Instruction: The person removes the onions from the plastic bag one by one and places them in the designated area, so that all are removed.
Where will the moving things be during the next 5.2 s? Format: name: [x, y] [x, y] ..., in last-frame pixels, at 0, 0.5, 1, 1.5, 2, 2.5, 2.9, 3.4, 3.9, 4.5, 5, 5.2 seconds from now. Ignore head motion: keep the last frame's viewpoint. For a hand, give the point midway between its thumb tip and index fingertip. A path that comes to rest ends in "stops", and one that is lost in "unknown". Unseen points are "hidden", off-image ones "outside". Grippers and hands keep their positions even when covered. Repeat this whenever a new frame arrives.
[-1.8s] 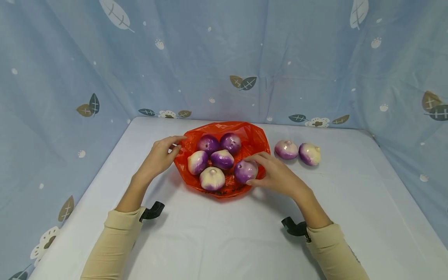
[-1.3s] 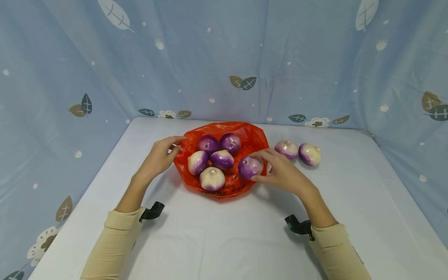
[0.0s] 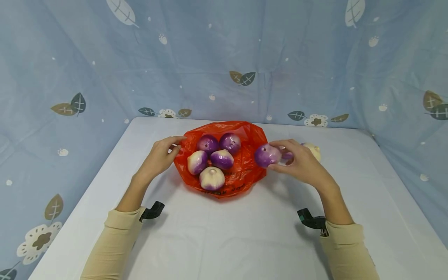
purple and white onion: [268, 156] [277, 152] [285, 149] [296, 146] [307, 143] [315, 143] [322, 143] [328, 143] [335, 144] [339, 147] [339, 152] [338, 153]
right hand: [269, 159] [280, 155] [289, 151] [301, 148] [312, 146] [319, 144] [327, 144] [334, 144] [343, 145] [347, 148] [346, 151] [344, 153]

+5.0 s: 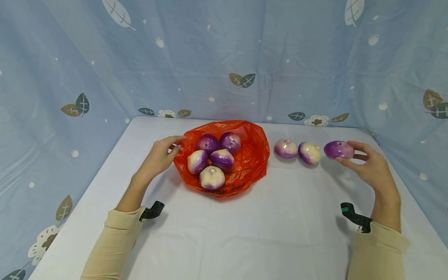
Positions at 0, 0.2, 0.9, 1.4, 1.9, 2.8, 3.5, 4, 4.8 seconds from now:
right hand: [346, 151] [344, 152] [339, 157] [337, 157] [336, 156] [337, 156] [340, 153] [343, 150] [336, 145]

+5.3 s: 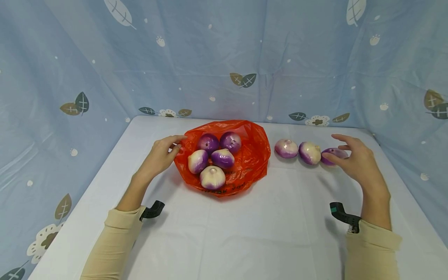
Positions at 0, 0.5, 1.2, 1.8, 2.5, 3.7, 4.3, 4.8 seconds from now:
right hand: [330, 145] [324, 146] [314, 147] [309, 146] [297, 150] [276, 156] [268, 161] [261, 163]

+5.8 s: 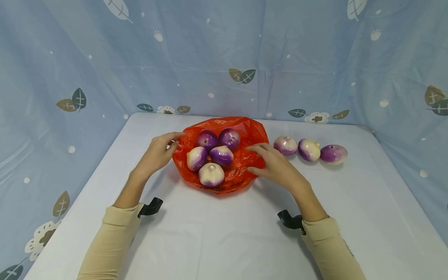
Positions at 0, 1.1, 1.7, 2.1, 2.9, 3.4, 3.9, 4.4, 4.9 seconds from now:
dark purple and white onion: [222, 156] [222, 156] [222, 156] [221, 156] [222, 156] [223, 156] [226, 157] [233, 155] [239, 153]
right hand: [246, 161] [227, 157] [221, 156] [219, 156] [219, 156] [221, 157] [225, 158] [231, 156] [238, 154]

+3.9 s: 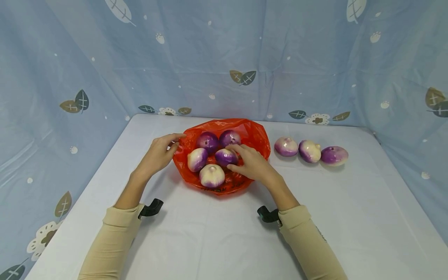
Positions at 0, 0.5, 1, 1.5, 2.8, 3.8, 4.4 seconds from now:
dark purple and white onion: [227, 158] [233, 156] [240, 154] [246, 152] [274, 142] [297, 140] [315, 140]
right hand: [225, 159] [231, 157] [238, 155] [246, 153] [276, 144] [300, 142] [319, 143]

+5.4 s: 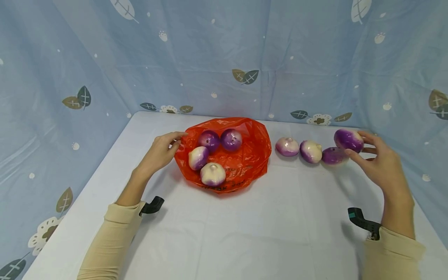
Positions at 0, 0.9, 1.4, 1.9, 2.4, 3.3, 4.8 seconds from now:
dark purple and white onion: [349, 141] [366, 147] [364, 153] [363, 156] [362, 159] stops
right hand: [355, 142] [373, 148] [370, 153] [368, 156] [367, 158] stops

